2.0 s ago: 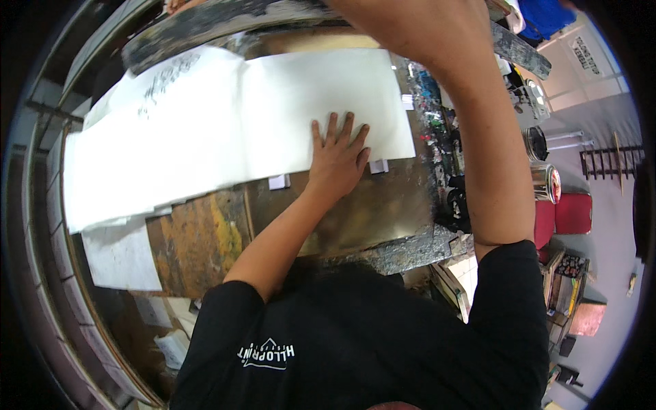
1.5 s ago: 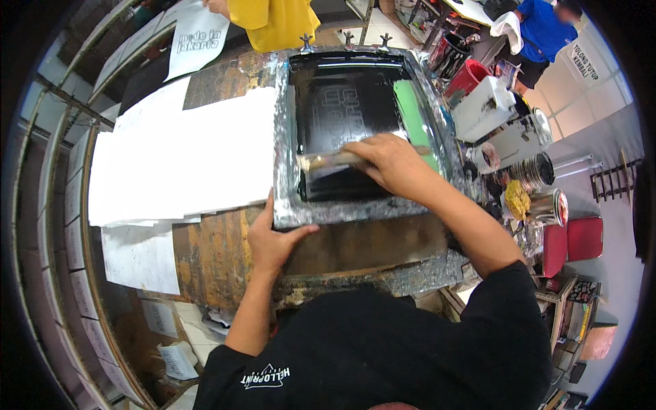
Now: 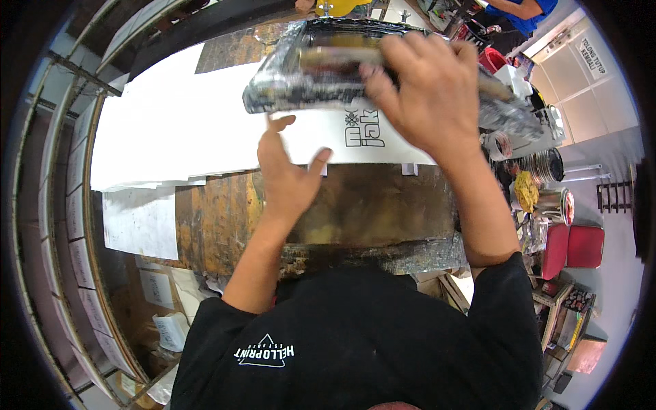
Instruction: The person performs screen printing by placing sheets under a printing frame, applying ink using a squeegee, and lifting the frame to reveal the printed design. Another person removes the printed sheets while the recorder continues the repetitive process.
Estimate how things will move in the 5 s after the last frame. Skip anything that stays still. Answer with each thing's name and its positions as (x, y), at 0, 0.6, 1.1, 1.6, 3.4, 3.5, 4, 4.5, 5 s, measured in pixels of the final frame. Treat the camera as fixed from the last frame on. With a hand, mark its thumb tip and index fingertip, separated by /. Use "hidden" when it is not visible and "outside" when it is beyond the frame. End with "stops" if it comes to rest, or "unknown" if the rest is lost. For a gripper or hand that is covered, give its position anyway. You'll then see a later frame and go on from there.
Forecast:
ink-stained screen printing frame: (379, 70) (374, 24) (369, 14) (356, 11) (379, 93) (380, 100) (370, 110) (367, 110) (378, 101)
wooden squeegee: (379, 59) outside hidden hidden (388, 125) (387, 137) (374, 150) (364, 42) (386, 154)
white sheet: (364, 133) (368, 107) (275, 118) (281, 115) hidden hidden hidden hidden hidden
white sheet: (174, 128) (174, 128) (389, 99) (378, 103) hidden hidden hidden hidden hidden
left hand: (334, 155)/(279, 113) (337, 112)/(296, 94) (322, 137)/(306, 107) (414, 140)/(391, 111) (323, 164)/(282, 122) (324, 174)/(282, 132) (323, 209)/(284, 163) (316, 210)/(278, 170) (306, 177)/(279, 153)
right hand: (364, 75)/(387, 55) outside/(397, 13) outside outside (362, 134)/(373, 107) (364, 147)/(371, 127) (361, 165)/(358, 141) (343, 45)/(350, 38) (361, 165)/(376, 145)

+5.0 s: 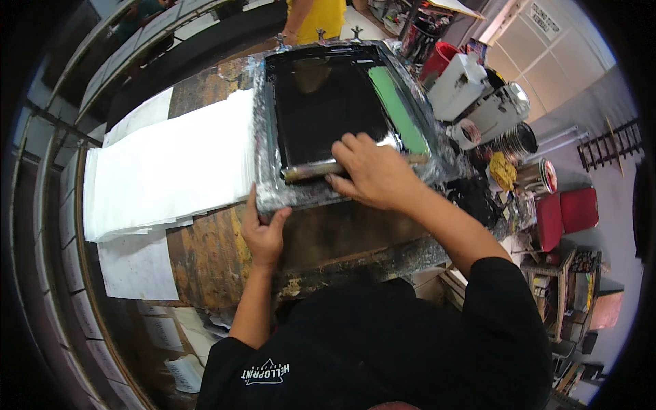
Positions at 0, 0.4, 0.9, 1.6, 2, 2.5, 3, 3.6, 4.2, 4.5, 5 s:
ink-stained screen printing frame: (338, 118) (316, 77) (305, 48) (367, 64) (363, 101) (342, 111) (329, 111) (321, 111) (329, 111) (333, 109) (348, 114)
wooden squeegee: (354, 166) (338, 46) (303, 17) (351, 37) (370, 142) (352, 170) (354, 176) (352, 177) (353, 175) (353, 172) (357, 167)
white plastic jug: (456, 88) (456, 88) (456, 88) (456, 88) (456, 88) (462, 74) (412, 46) (336, 40) (401, 41) (432, 57) (456, 80)
white sheet: hidden (326, 132) (301, 101) (206, 130) (206, 130) (206, 130) hidden hidden hidden hidden hidden
white sheet: (169, 172) (169, 172) (169, 172) (333, 139) hidden hidden hidden hidden hidden hidden hidden
left hand: (284, 202)/(256, 184) (314, 190)/(269, 155) (249, 161)/(227, 149) (364, 166)/(344, 132) (315, 175)/(309, 139) (323, 201)/(320, 173) (328, 194)/(329, 181) (330, 191)/(332, 180) (328, 193)/(329, 178) (330, 199)/(328, 175) (323, 192)/(318, 168)
right hand: (331, 182)/(343, 160) (298, 51)/(327, 31) (287, 6)/(332, 17) (288, 37)/(327, 29) (329, 166)/(329, 117) (468, 62)/(494, 63) (373, 41)/(374, 35) (300, 50)/(297, 37) (363, 42)/(362, 31) (392, 44)/(398, 30) (454, 79)/(484, 77)

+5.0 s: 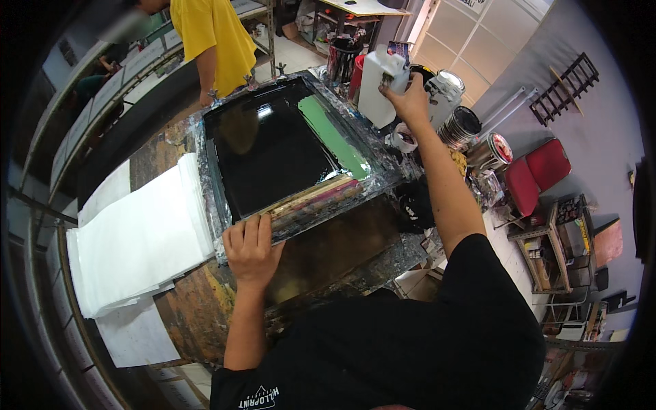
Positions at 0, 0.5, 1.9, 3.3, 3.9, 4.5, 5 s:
ink-stained screen printing frame: (282, 156) (273, 148) (279, 166) (275, 166) (278, 167) (278, 168) (271, 152)
wooden squeegee: (302, 203) (302, 193) (285, 182) (272, 95) (256, 110) (263, 134) (287, 177)
left hand: (278, 234)/(266, 214) (274, 231)/(260, 203) (275, 269)/(229, 246) (278, 273)/(225, 254) (278, 270)/(225, 253) (277, 266)/(225, 247) (240, 231)/(194, 219)
right hand: (380, 89)/(410, 76) (344, 139)/(366, 101) (286, 194)/(277, 178) (262, 105)/(265, 94) (249, 120)/(251, 106) (255, 146)/(260, 132) (279, 192)/(284, 170)

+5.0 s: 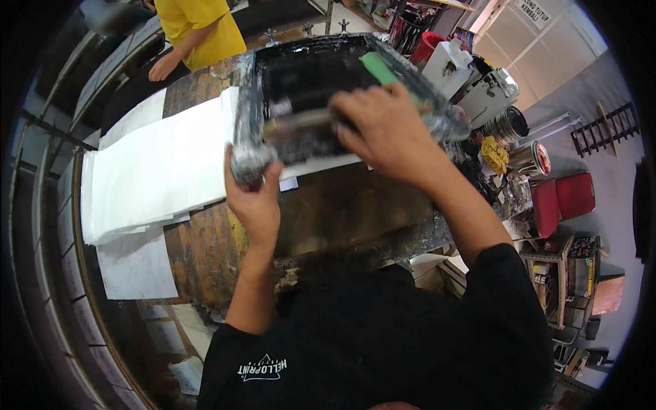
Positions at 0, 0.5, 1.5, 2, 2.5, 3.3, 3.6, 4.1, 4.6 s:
ink-stained screen printing frame: (333, 92) (299, 44) (312, 47) (310, 35) (293, 47) (328, 121) (326, 121) (327, 91) (290, 42)
wooden squeegee: (346, 120) (303, 12) (295, 21) (278, 16) (307, 76) (326, 120) (315, 71) (349, 110) (314, 9)
white sheet: (313, 166) (313, 115) (196, 134) (196, 134) hidden hidden hidden hidden hidden
white sheet: (159, 172) (159, 172) (322, 127) (319, 127) (316, 124) hidden hidden (309, 158) (301, 117)
left hand: (281, 166)/(230, 148) (321, 172)/(273, 150) (352, 156)/(349, 135) (355, 158)/(349, 138) (351, 142)/(331, 117) (303, 219)/(258, 184) (300, 220)/(256, 185) (276, 163)/(224, 145) (318, 162)/(275, 141)
right hand: (335, 133)/(344, 112) (292, 1)/(338, 11) (289, 5)/(339, 16) outside/(334, 16) (289, 2)/(333, 17) (317, 133)/(315, 117) (297, 80)/(307, 71) (331, 125)/(340, 103) outside

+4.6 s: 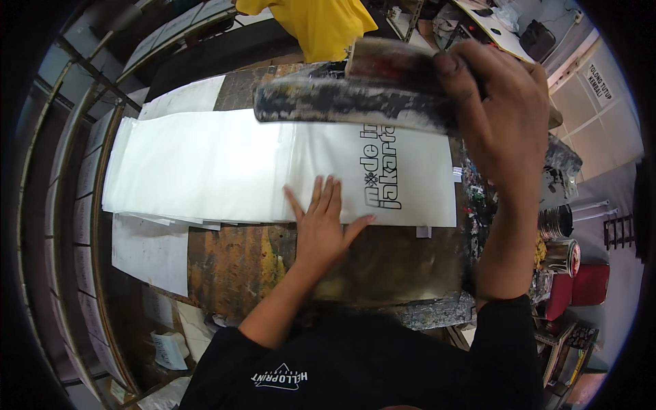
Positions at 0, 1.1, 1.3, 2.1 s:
ink-stained screen printing frame: (395, 100) (422, 102) (420, 97) (417, 94)
wooden squeegee: (436, 70) (423, 66) (407, 56) (441, 59)
white sheet: (371, 174) (292, 171) (292, 171) hidden
white sheet: (195, 169) (386, 171) (386, 173) (379, 167)
left hand: (372, 219)/(332, 180) (413, 207)/(408, 185) (404, 187)/(402, 170) (414, 208)/(410, 180)
right hand: (438, 56)/(459, 59) (407, 50)/(462, 86) (408, 41)/(464, 78) (417, 45)/(454, 42)

